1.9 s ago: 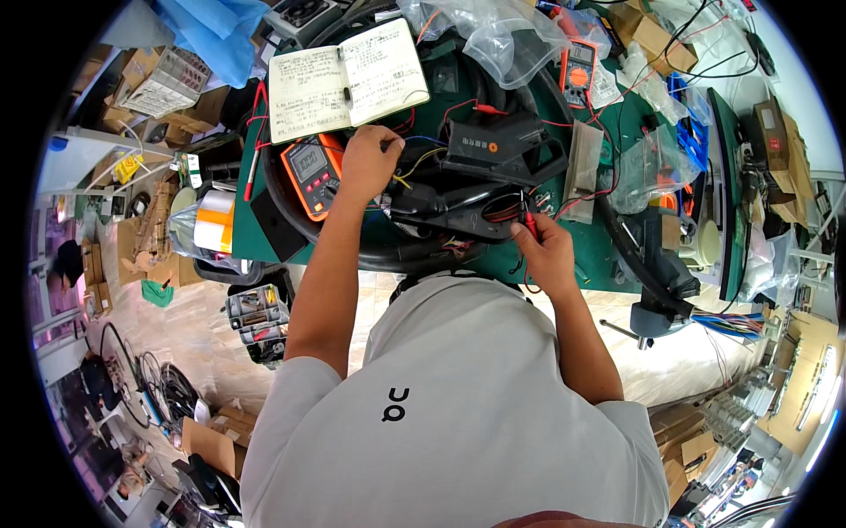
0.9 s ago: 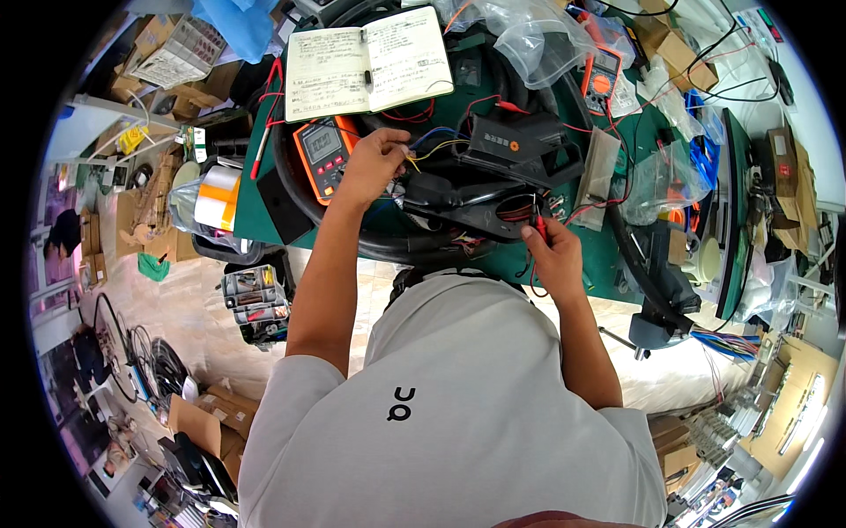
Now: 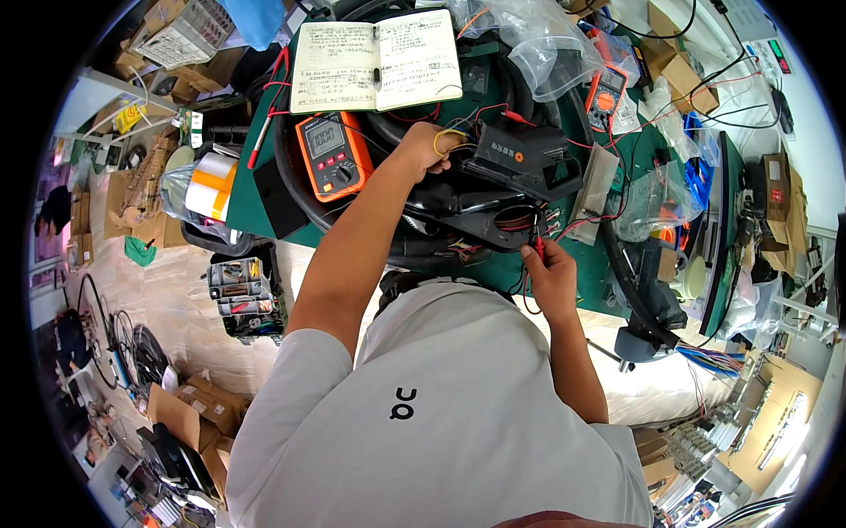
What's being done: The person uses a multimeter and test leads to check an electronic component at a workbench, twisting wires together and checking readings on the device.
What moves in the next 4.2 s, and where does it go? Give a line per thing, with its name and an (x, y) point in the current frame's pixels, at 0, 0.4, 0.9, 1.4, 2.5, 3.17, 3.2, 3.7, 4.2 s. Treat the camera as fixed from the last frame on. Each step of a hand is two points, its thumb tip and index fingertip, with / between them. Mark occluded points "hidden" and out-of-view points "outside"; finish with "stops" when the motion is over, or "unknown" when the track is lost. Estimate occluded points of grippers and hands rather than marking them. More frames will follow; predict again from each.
red test probe: (539, 246) (536, 246) (535, 246) (537, 248) (526, 250) (527, 250) (528, 248) (555, 242) (557, 270)
black test probe: (533, 238) (529, 236) (529, 237) (530, 238) (519, 243) (521, 242) (521, 240) (534, 251) (549, 265)
black plastic housing with orange logo: (521, 154) (521, 154) (521, 154) (521, 154) (520, 154) (527, 161) (528, 163) (542, 179) (541, 181)
thin yellow wire: (444, 132) (442, 132) (436, 130) (438, 145) (476, 112) (522, 170) (528, 182) (543, 258) (546, 256)
thin blue wire: (454, 125) (454, 124) (455, 123) (456, 125) (456, 134) (484, 174) (489, 179) (512, 225) (513, 228)
left hand: (464, 136)/(457, 148) (467, 136)/(460, 143) (459, 134)/(456, 144) (458, 143)/(456, 148) (439, 138)/(449, 143) (468, 183)/(479, 188) (473, 189)/(483, 194) (498, 246)/(507, 246) (495, 253)/(504, 246)
right hand: (524, 248)/(525, 252) (521, 249)/(524, 256) (521, 247)/(523, 256) (521, 248)/(524, 257) (512, 255)/(514, 260) (513, 252)/(514, 255) (514, 251)/(515, 255) (539, 242)/(539, 258) (521, 265)/(534, 238)

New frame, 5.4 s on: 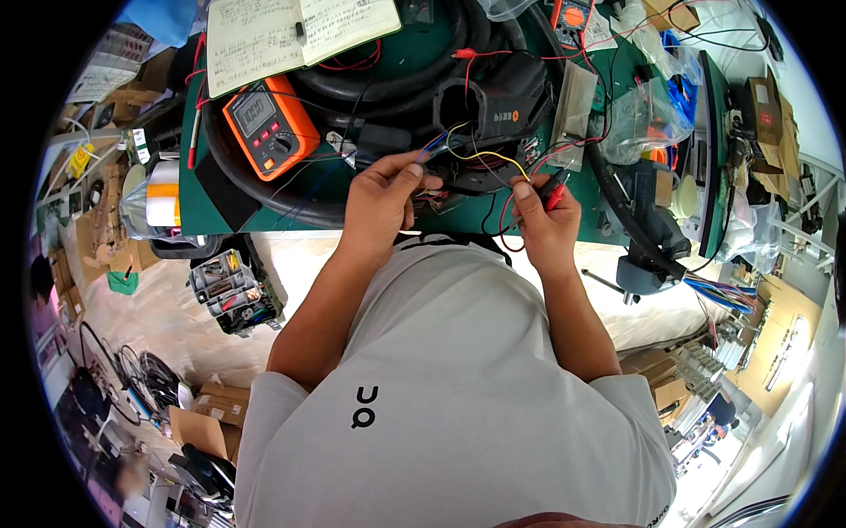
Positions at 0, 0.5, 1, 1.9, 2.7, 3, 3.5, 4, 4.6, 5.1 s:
red test probe: (555, 197) (551, 187) (540, 171) (517, 128) (514, 124) (496, 123) (503, 116) hidden hidden hidden
black test probe: (550, 187) (543, 179) (532, 163) hidden hidden hidden hidden hidden hidden hidden
black plastic housing with orange logo: (509, 103) (512, 100) (514, 91) (530, 89) (527, 88) (527, 87) (526, 86) (533, 82) stops
thin yellow wire: (490, 154) (486, 143) (475, 119) (511, 114) (506, 113) (501, 123) (468, 113) stops
thin blue wire: (438, 139) (421, 124) (418, 65) hidden hidden hidden hidden hidden hidden hidden
left hand: (416, 163)/(424, 158) (394, 141)/(386, 121) (378, 66)/(365, 60) (479, 87)/(479, 87) (477, 84)/(478, 84) (478, 90)/(481, 88) (472, 92)/(466, 98) stops
right hand: (519, 184)/(515, 184) (517, 176)/(512, 180) (505, 160)/(500, 164) (496, 127)/(500, 136) (493, 128)/(496, 131) (484, 127)/(490, 130) (497, 123)/(493, 123) (510, 122)/(499, 94) (505, 117)/(491, 96) (505, 114)/(492, 104)

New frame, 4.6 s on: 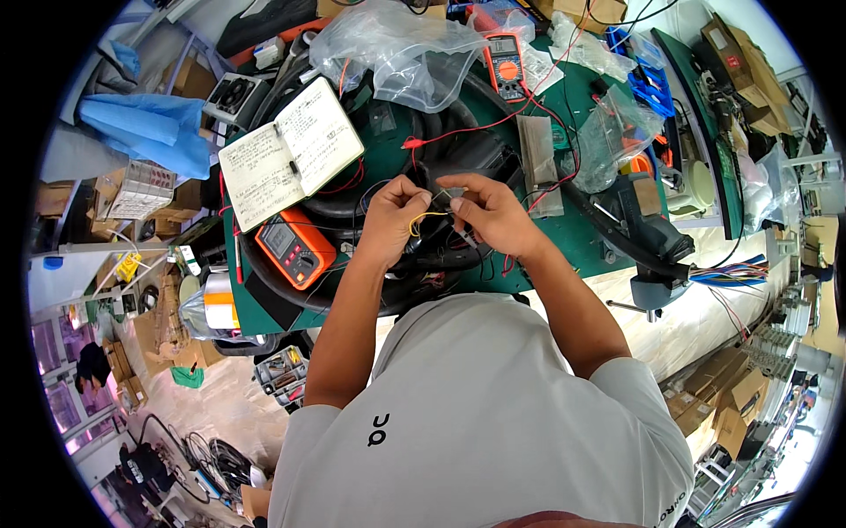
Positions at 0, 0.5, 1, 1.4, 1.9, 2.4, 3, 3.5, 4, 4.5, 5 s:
red test probe: hidden hidden hidden hidden hidden hidden hidden (472, 202) (529, 208) (535, 212) (533, 218)
black plastic housing with orange logo: (477, 156) (472, 160) (478, 155) (477, 156) (474, 159) (474, 158) (476, 159) (467, 160) (443, 172) stops
thin yellow wire: (426, 214) (425, 213) (422, 213) (424, 212) (427, 214) (427, 215) (430, 214) (425, 215) (366, 190) (355, 191) (356, 183)
left hand: (430, 195)/(421, 202) (429, 194)/(422, 201) (427, 193)/(418, 202) (428, 193)/(421, 202) (429, 193)/(423, 200) (428, 193)/(422, 201) (426, 191)/(417, 203) (423, 190)/(417, 200) (362, 194)/(354, 189) (357, 200)/(350, 199) (369, 188)/(360, 175)
right hand: (455, 203)/(442, 187) (454, 200)/(444, 194) (451, 202)/(444, 191) (451, 203)/(443, 192) (453, 204)/(444, 192) (451, 204)/(442, 193) (450, 204)/(442, 193) (452, 208)/(453, 196) (510, 214)/(517, 221) (516, 217)/(520, 220) (514, 222)/(518, 226)

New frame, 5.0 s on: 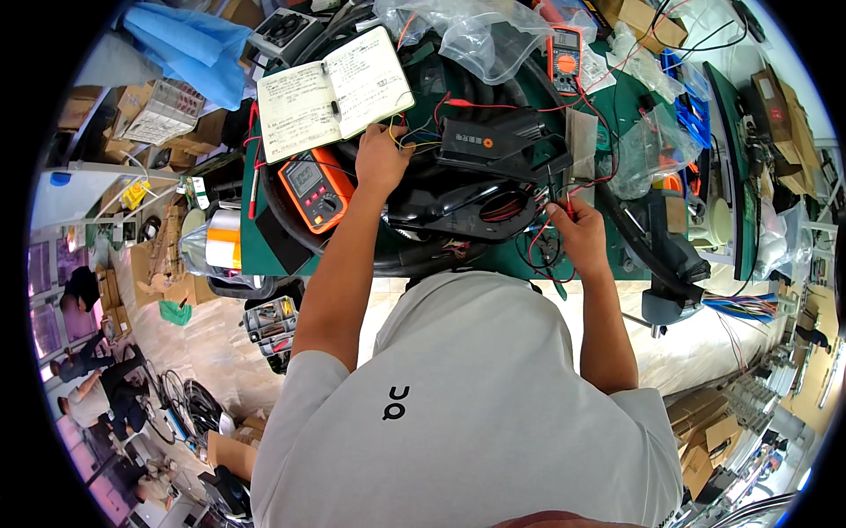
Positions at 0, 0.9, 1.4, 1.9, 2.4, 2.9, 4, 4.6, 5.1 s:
red test probe: (570, 207) (532, 212) (510, 204) (500, 199) (485, 207) (466, 214) hidden hidden hidden
black test probe: (553, 194) (507, 194) (482, 188) (468, 182) (452, 194) (435, 203) (429, 212) stops
thin blue wire: (422, 129) (443, 150) (453, 158) (452, 157) (435, 159) (427, 163) (420, 159) stops
left hand: (409, 144)/(402, 130) (438, 168)/(441, 158) (447, 170)/(448, 165) (449, 165)/(453, 162) (428, 176)/(434, 170) (414, 189)/(416, 177) (406, 184)/(405, 172) stops
right hand: (551, 207)/(552, 212) (510, 211)/(511, 211) (489, 207)/(492, 210) (477, 201)/(482, 203) (463, 211)/(472, 214) (448, 220)/(459, 222) (443, 200)/(436, 168) (441, 186)/(438, 169) (442, 183)/(438, 172)

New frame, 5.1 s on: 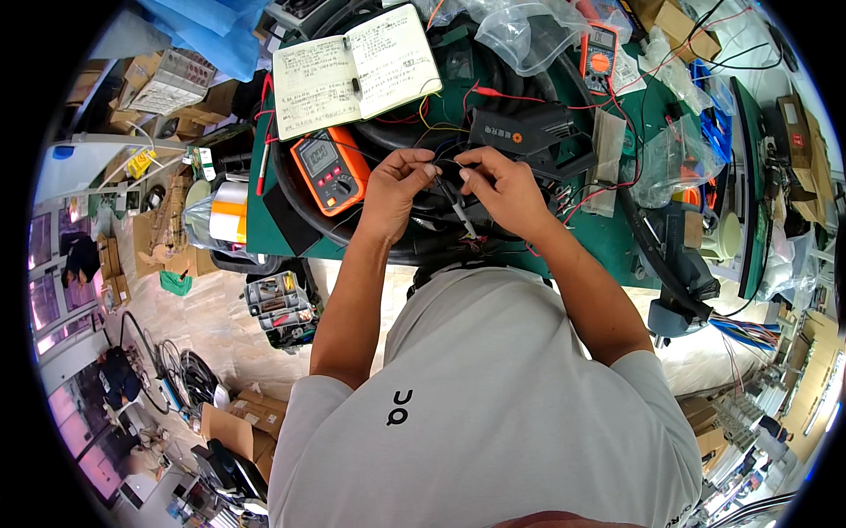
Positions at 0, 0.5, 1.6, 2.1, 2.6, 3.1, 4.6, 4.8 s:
left hand: (431, 167)/(429, 156) (429, 168)/(429, 160) (436, 175)/(439, 166) (434, 175)/(440, 174) stops
right hand: (466, 175)/(462, 162) (473, 176)/(469, 167) (480, 185)/(475, 174) (482, 188)/(477, 179) (481, 189)/(476, 179) (478, 189)/(473, 178) (478, 196)/(477, 184) (475, 201)/(474, 188)

